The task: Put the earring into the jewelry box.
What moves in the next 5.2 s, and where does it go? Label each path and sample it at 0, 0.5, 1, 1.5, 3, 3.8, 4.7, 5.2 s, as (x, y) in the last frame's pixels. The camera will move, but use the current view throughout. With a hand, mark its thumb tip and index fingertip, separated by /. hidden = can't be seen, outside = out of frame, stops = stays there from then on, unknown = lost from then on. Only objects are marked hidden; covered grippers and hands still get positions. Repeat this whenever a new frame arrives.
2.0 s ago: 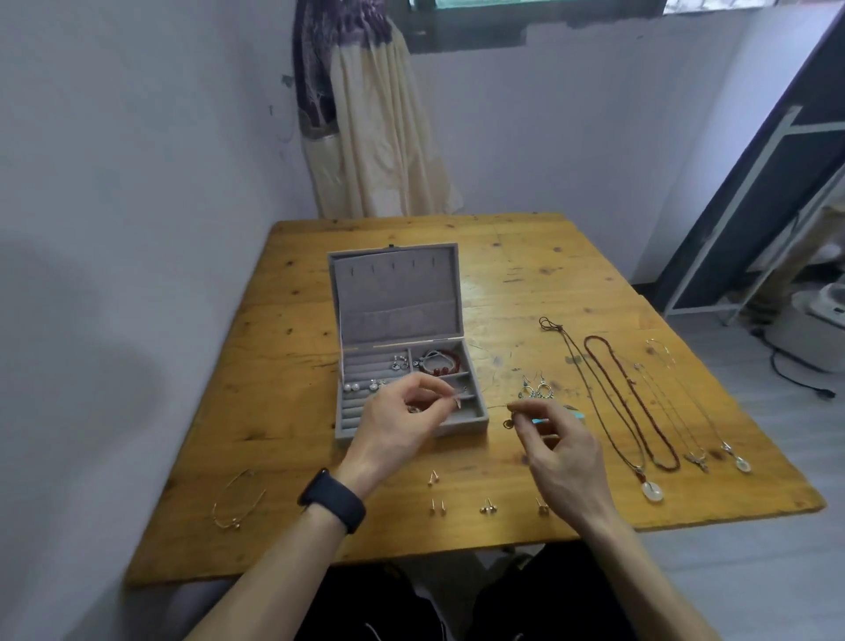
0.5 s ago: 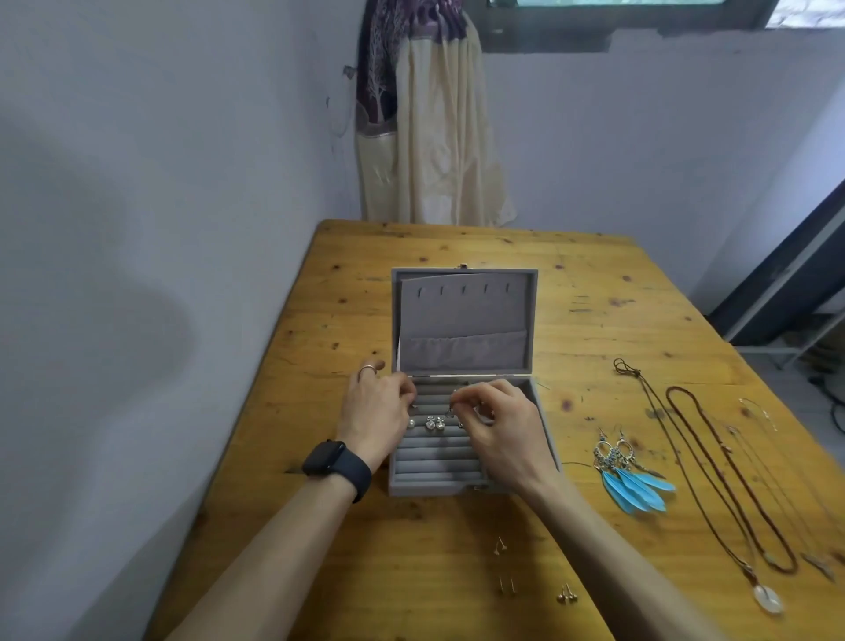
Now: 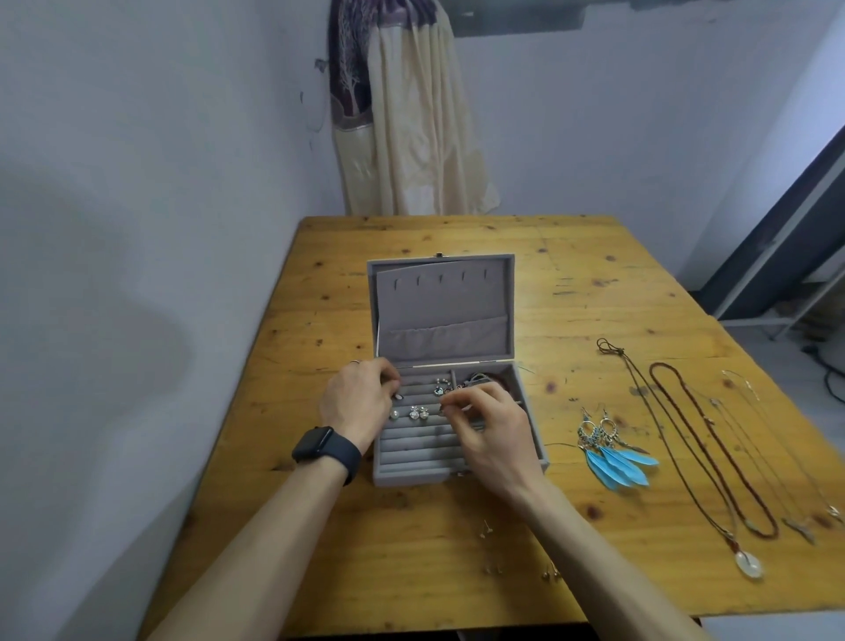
gold drop earring: (442, 408) (442, 410) (424, 382) (405, 390) stops
small stud earring: (482, 530) (482, 530) (482, 530) (482, 530) (482, 530) (482, 530) (479, 527) (447, 464)
small stud earring: (488, 527) (488, 527) (488, 527) (488, 527) (488, 527) (488, 527) (486, 526) (486, 472)
left hand: (393, 373)/(397, 376) (393, 370)/(394, 371) (396, 377)/(396, 365) (387, 381)/(387, 370) (388, 381)/(389, 367) (444, 495)/(447, 481) (479, 526)/(472, 523) (444, 467)/(439, 469)
right hand: (447, 407)/(443, 401) (449, 406)/(444, 401) (429, 374)/(423, 372) (407, 380)/(402, 378) (399, 385)/(402, 380) (503, 497)/(503, 485) (487, 529)/(488, 524) (490, 477)/(487, 472)

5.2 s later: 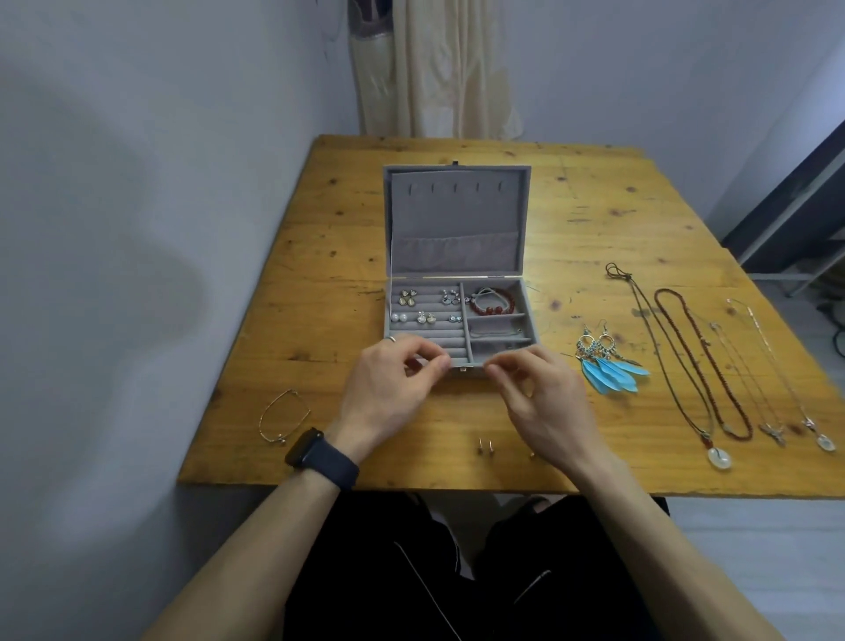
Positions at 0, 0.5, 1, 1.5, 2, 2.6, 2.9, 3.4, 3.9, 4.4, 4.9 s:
small stud earring: (450, 357) hidden hidden hidden (452, 336) stops
small stud earring: (486, 366) hidden hidden hidden (459, 337) stops
thin stud earring: (481, 448) (481, 448) (481, 448) (481, 448) (481, 448) (486, 446) (464, 404) (427, 332) stops
thin stud earring: (491, 448) (491, 448) (491, 448) (491, 448) (491, 448) (491, 448) (489, 421) (446, 330) (433, 335) stops
left hand: (447, 357)/(443, 360) (443, 324)/(442, 327) (455, 321)/(442, 317) (455, 317)/(445, 320) (476, 408)/(476, 404) (484, 446)/(479, 442) (460, 405)/(461, 405) (427, 329)/(425, 332) (429, 327)/(413, 323) (427, 329)/(416, 327) (426, 335)/(424, 332)
right hand: (490, 369)/(487, 366) (464, 325)/(462, 324) (458, 326)/(461, 316) (486, 329)/(482, 325) (526, 445)/(527, 432) (491, 455)/(490, 445) (491, 427)/(491, 422) (448, 328)/(448, 327) (431, 329)/(432, 327) (430, 324)/(434, 317) (505, 353)/(503, 347)

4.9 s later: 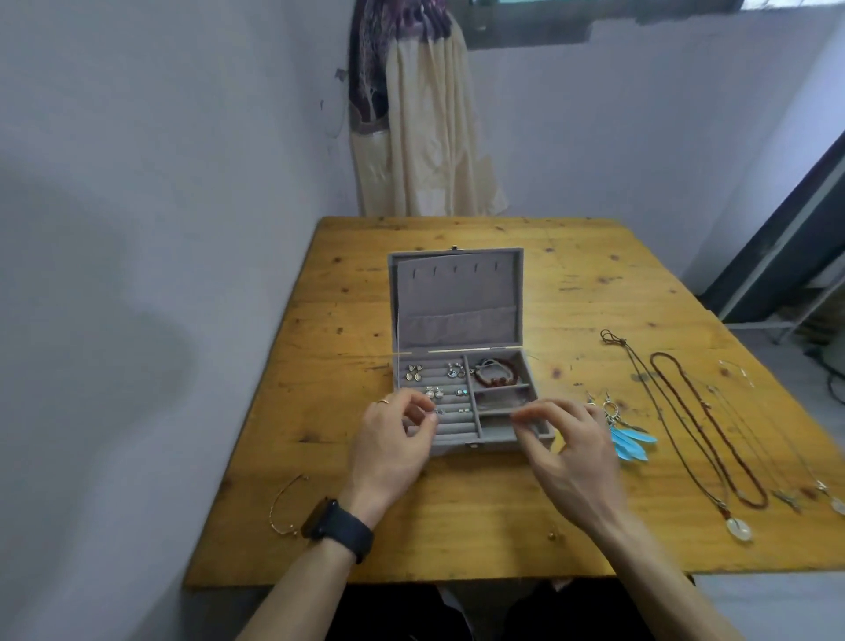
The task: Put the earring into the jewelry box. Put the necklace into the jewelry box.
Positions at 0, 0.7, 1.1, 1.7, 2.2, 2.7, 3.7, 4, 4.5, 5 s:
round-headed stud earring: (551, 535) (551, 535) (559, 533) (545, 517) (459, 428) (407, 399) (408, 410) stops
round-headed stud earring: (557, 535) (557, 535) (566, 537) (573, 512) (588, 411) (428, 396) (414, 410) stops
left hand: (436, 413)/(434, 410) (559, 539)/(552, 525) (561, 535)/(551, 526) (547, 519)/(542, 516) (457, 434)/(460, 430) (404, 398)/(405, 399) (412, 407)/(401, 395) (412, 405)/(403, 393) (547, 370)/(542, 366) (598, 386)/(581, 383)
right hand: (515, 429)/(512, 424) (580, 554)/(584, 540) (573, 545)/(578, 523) (578, 524)/(577, 512) (596, 415)/(587, 408) (430, 395)/(428, 393) (410, 401)/(416, 388) (414, 401)/(419, 392) (615, 393)/(619, 383) (603, 386)/(603, 380)

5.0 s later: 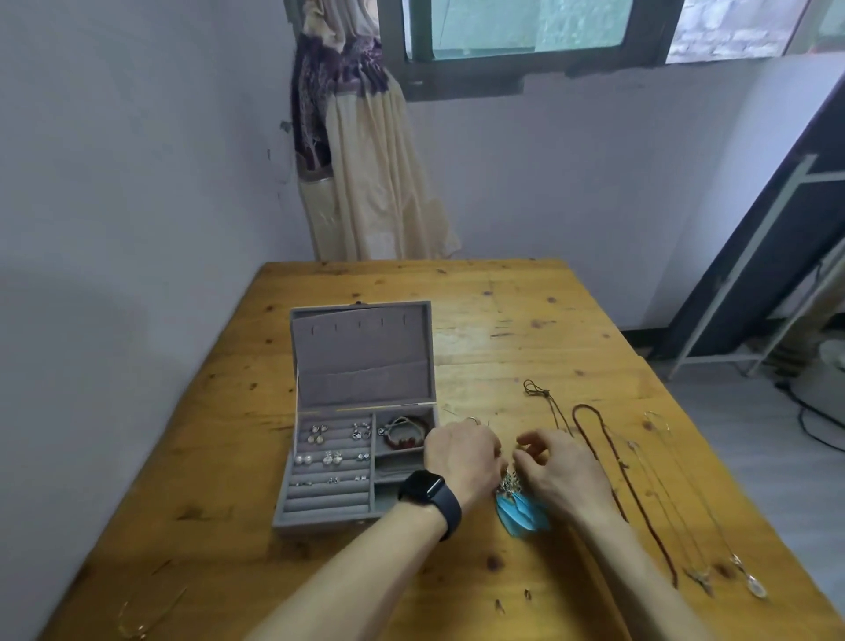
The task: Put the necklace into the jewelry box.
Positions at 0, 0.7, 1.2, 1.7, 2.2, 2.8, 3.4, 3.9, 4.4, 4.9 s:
blue feather earring: (511, 506) (429, 428) (275, 418) (283, 440) (277, 449) (277, 449) (282, 450) (275, 445) (285, 386) (303, 378)
blue feather earring: (529, 506) (488, 439) (353, 348) (326, 346) (315, 368) (312, 367) (315, 371) (311, 372) hidden hidden
left hand: (507, 447)/(494, 442) (434, 385)/(424, 394) (290, 364)/(283, 372) (319, 388)/(314, 387) (318, 394)/(315, 390) (313, 395)/(312, 390) (313, 398)/(312, 397) (312, 393)/(311, 397) (307, 340)/(309, 348) (308, 325)/(308, 333)
right hand: (515, 446)/(518, 438) (490, 398)/(486, 395) (355, 298)/(352, 301) (335, 306)/(333, 311) (320, 338)/(316, 343) (317, 329)/(315, 322) (318, 335)/(318, 327) (314, 359)/(322, 350) (300, 376)/(301, 359) (316, 365)/(315, 363)

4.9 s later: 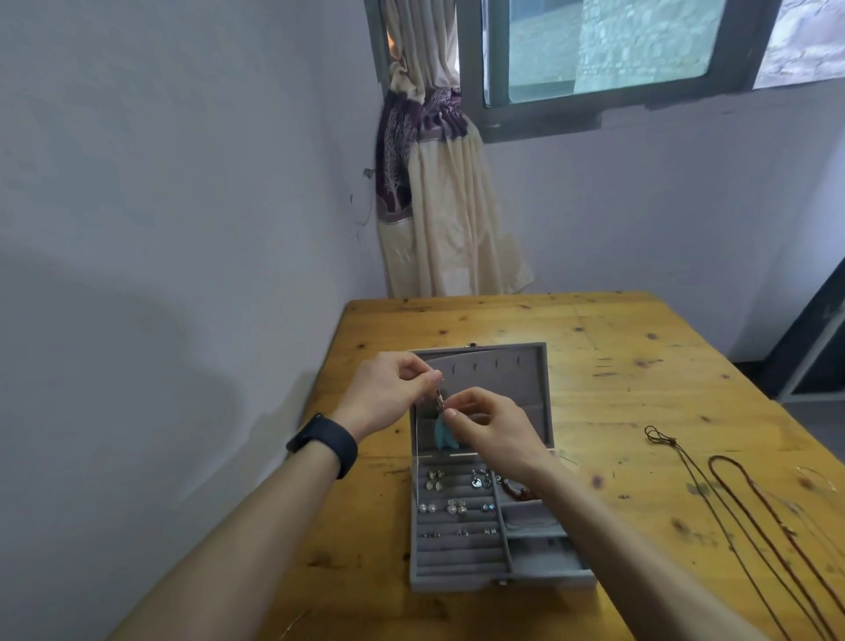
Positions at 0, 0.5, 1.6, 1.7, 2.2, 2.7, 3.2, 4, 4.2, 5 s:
blue feather earring: (444, 426) (431, 400) (433, 397) (433, 398) (435, 404) (432, 400) (436, 403) (434, 405) (433, 406) (447, 409)
left hand: (440, 370)/(437, 378) (427, 350)/(424, 359) (419, 359)/(416, 373) (418, 359)/(416, 371) (436, 373)/(428, 379) (435, 370)/(433, 375) (426, 371)/(414, 333) (417, 368)/(417, 343) (416, 369)/(416, 345) (431, 379)/(419, 345)
right hand: (446, 411)/(444, 408) (437, 396)/(444, 401) (430, 409)/(447, 397) (429, 409)/(445, 394) (444, 410)/(451, 408) (434, 383)/(434, 388) (441, 375)/(437, 383) (435, 374)/(432, 387) (434, 378)/(431, 390) (453, 443)/(460, 423)

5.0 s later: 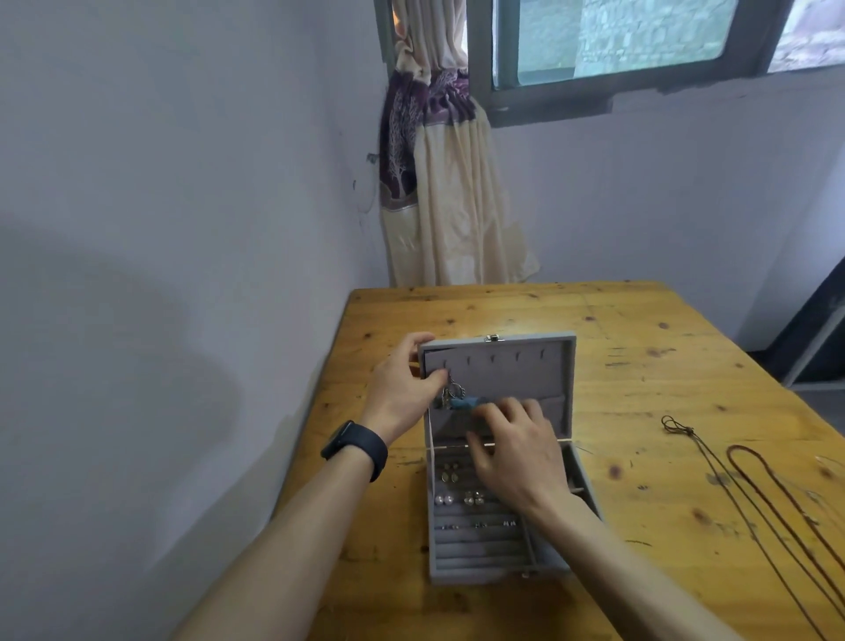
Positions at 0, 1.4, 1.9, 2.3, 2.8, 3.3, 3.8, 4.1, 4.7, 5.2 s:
dark cord necklace with white pendant: (738, 502) (738, 502) (760, 548) (779, 565) (604, 439) (483, 370) (470, 335) (484, 360) (492, 333) (485, 373)
left hand: (448, 368)/(434, 334) outside/(778, 596) outside (812, 582)/(798, 583) (556, 437)/(548, 439) (425, 318)/(417, 321) (455, 270)/(449, 267) (484, 316)/(478, 315) (496, 294)/(489, 293) (487, 347)/(482, 347)
right hand: (470, 434)/(476, 413) outside outside outside (774, 493)/(771, 490) (567, 438)/(560, 422) (492, 389)/(498, 389) (492, 409)/(497, 411) (491, 345)/(493, 352) (500, 387)/(496, 386)

